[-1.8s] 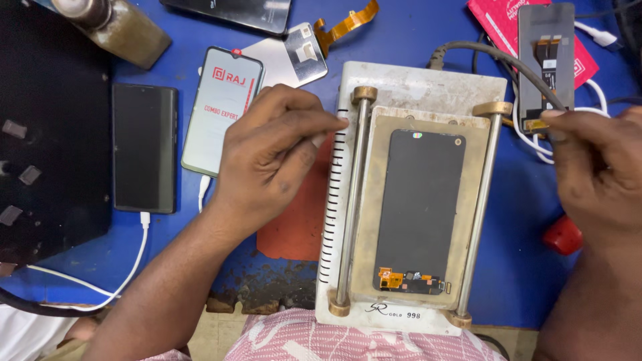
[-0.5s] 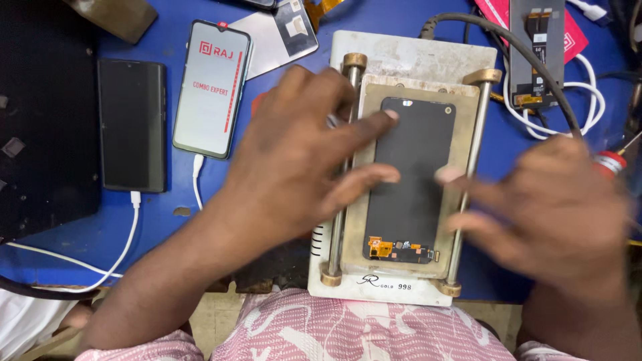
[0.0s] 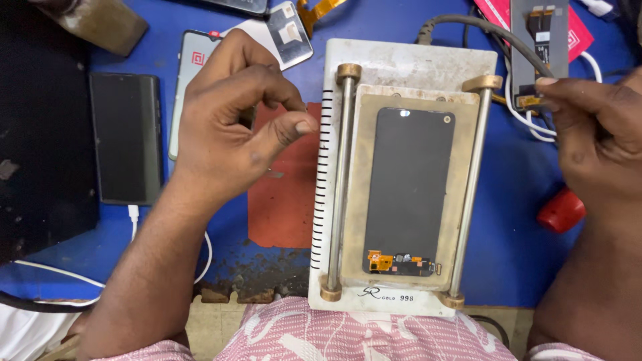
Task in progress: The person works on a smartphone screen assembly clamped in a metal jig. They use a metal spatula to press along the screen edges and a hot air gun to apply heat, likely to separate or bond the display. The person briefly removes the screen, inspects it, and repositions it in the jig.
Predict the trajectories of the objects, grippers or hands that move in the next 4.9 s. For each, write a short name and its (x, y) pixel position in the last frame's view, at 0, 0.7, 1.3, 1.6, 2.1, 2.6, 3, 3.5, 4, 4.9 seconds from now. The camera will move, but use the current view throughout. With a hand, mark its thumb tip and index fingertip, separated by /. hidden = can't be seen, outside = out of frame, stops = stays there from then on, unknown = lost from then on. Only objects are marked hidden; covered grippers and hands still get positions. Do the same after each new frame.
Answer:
left hand: (323, 129)/(298, 107) (276, 88)/(274, 75) (308, 122)/(312, 101) (290, 120)/(316, 104) (291, 117)/(318, 105) (291, 117)/(317, 103) (292, 118)/(318, 103) (291, 117)/(317, 105) (289, 123)/(322, 105) (279, 127)/(311, 112)
right hand: (557, 103)/(554, 97) (575, 95)/(575, 92) (553, 109)/(560, 106) (564, 107)/(565, 104) (560, 108)/(555, 103) (562, 107)/(555, 102) (576, 106)/(562, 108) (579, 110)/(569, 109) (582, 114)/(568, 115) (581, 104)/(558, 104)

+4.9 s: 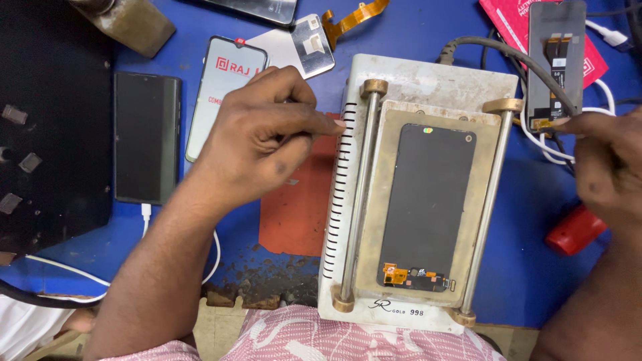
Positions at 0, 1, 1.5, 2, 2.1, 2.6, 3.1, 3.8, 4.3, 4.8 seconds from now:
small clear spool of cutting wire: hidden hidden hidden (260, 142) (249, 158) (265, 171) (300, 146) (237, 228) (275, 181) (289, 185)
left hand: (300, 137)/(333, 125) (287, 163)/(325, 148) (325, 159)/(357, 143) (282, 180)/(311, 163) (270, 193)/(299, 176) (303, 200)/(320, 180) (340, 176)/(356, 150) (271, 255)/(284, 228) (319, 204)/(328, 181) (324, 210)/(338, 183)
right hand: (591, 130)/(568, 128) (582, 126)/(564, 123) (613, 116)/(602, 95) (583, 110)/(563, 110) (569, 114)/(555, 113) (585, 114)/(567, 113) (594, 121)/(580, 116) (554, 125)/(539, 122) (593, 122)/(577, 124) (606, 103)/(582, 111)

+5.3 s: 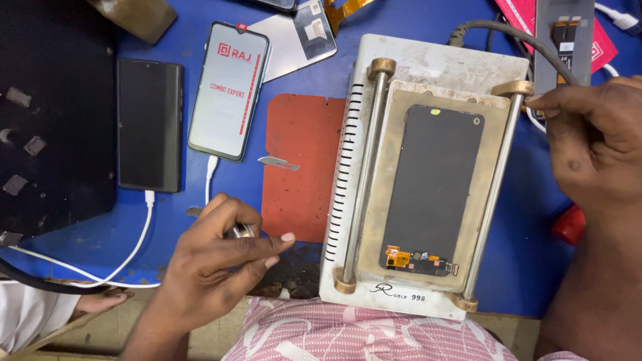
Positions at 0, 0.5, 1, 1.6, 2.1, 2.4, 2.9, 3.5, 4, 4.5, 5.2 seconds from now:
small clear spool of cutting wire: (242, 234) (261, 197) (284, 175) (312, 134) (287, 162) (274, 180) (254, 223) (240, 228) (257, 205) (276, 172) (271, 190)
left hand: (272, 262)/(287, 235) (282, 226)/(304, 202) (303, 203)/(330, 185) (347, 160)/(370, 136) (326, 187)/(343, 160) (311, 201)/(325, 177) (277, 244)/(298, 218) (259, 251)/(285, 226) (280, 228)/(303, 201) (304, 193)/(327, 170) (294, 210)/(320, 183)
right hand: (550, 103)/(543, 110) (570, 121)/(545, 119) (565, 125)/(542, 125) (583, 152)/(562, 150) (590, 141)/(568, 136) (567, 126)/(549, 125) (541, 110)/(523, 113) (528, 115)/(514, 122) (533, 123)/(518, 129) (545, 144)/(527, 138) (561, 143)/(539, 135)

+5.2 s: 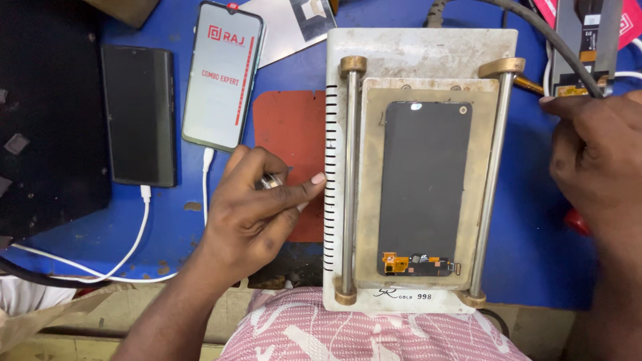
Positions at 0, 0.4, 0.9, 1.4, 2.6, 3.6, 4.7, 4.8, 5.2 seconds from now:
small clear spool of cutting wire: (270, 183) (264, 201) (241, 241) (237, 222) (269, 175) (269, 154) (245, 109) (249, 111) (226, 103)
white screen separator machine with metal rails: (419, 172) (419, 172) (419, 172) (419, 172) (423, 171) (424, 175) (424, 175) (424, 175) (407, 167)
left hand: (294, 203)/(321, 175) (285, 222)/(314, 194) (261, 264)/(286, 237) (258, 243)/(281, 219) (292, 195)/(317, 171) (292, 176)/(319, 154) (277, 109)/(309, 92) (279, 110)/(310, 91) (258, 110)/(284, 90)
right hand: (579, 127)/(555, 119) (572, 114)/(544, 104) (555, 95)/(534, 92) (532, 106)/(530, 117) (534, 136)/(522, 136) (531, 141)/(526, 146) (564, 154)/(554, 158) (570, 155)/(561, 158) (573, 144)/(563, 147)

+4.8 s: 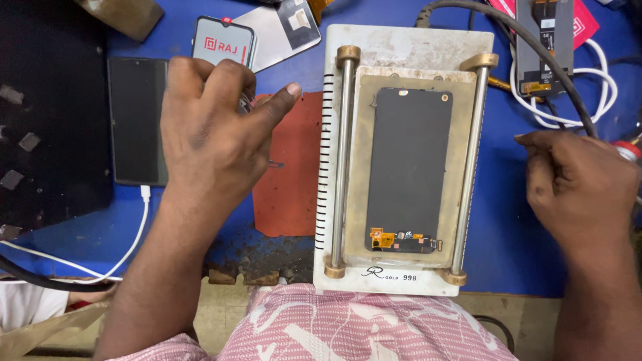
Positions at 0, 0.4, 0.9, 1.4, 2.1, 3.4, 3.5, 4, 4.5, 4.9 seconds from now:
black phone display with orange flex cable: (408, 169) (396, 165) stops
small clear spool of cutting wire: (243, 104) (222, 98) (219, 100) (197, 110) (275, 117) (272, 109) (272, 109) (276, 113) (262, 187) (257, 165)
white screen separator machine with metal rails: (402, 159) (388, 155) (387, 154) (387, 154) (388, 152) (385, 150) (385, 150) (385, 153) (382, 161) (382, 161)
left hand: (270, 104)/(297, 85) (251, 106)/(274, 85) (252, 110)/(272, 90) (215, 122)/(230, 111) (327, 125)/(314, 37) (311, 114)/(313, 37) (311, 114)/(314, 37) (313, 111)/(315, 45) (288, 175)/(279, 157) (291, 180)/(283, 153)
right hand: (536, 141)/(529, 145) (537, 131)/(529, 134) (545, 121)/(535, 123) (542, 114)/(531, 117) (532, 141)/(529, 141) (564, 175)/(552, 173) (570, 178)/(555, 178) (585, 240)/(578, 244) (463, 258)/(486, 214) (420, 284)/(461, 227)

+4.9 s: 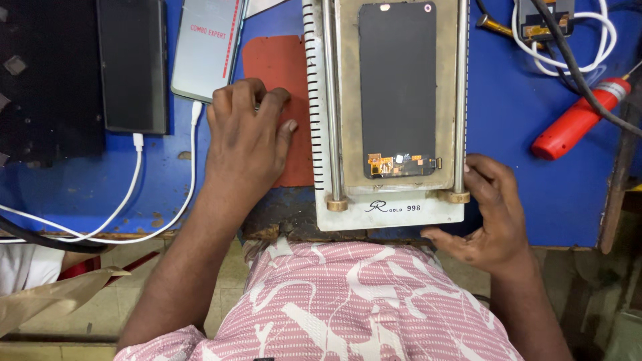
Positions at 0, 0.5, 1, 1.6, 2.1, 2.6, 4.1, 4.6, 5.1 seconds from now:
black phone display with orange flex cable: (398, 90) (398, 90) (398, 90) (399, 86) (400, 85) (416, 75) (531, 50) (538, 52) (537, 67)
small clear spool of cutting wire: (256, 110) (257, 119) (250, 126) stops
left hand: (291, 126)/(284, 96) (289, 126)/(282, 91) (256, 135)/(266, 126) (351, 185)/(360, 167) (358, 192)/(350, 182) (362, 180)/(364, 156) (348, 118)/(352, 93) (350, 128)/(361, 122) (362, 153)/(368, 146)
right hand: (420, 231)/(463, 166) (435, 226)/(464, 165) (471, 212)/(486, 201) (459, 169)/(436, 154) (448, 153)/(436, 151) (469, 134)/(488, 141) (600, 61)/(610, 95) (597, 72)/(613, 107) (593, 72)/(612, 116)

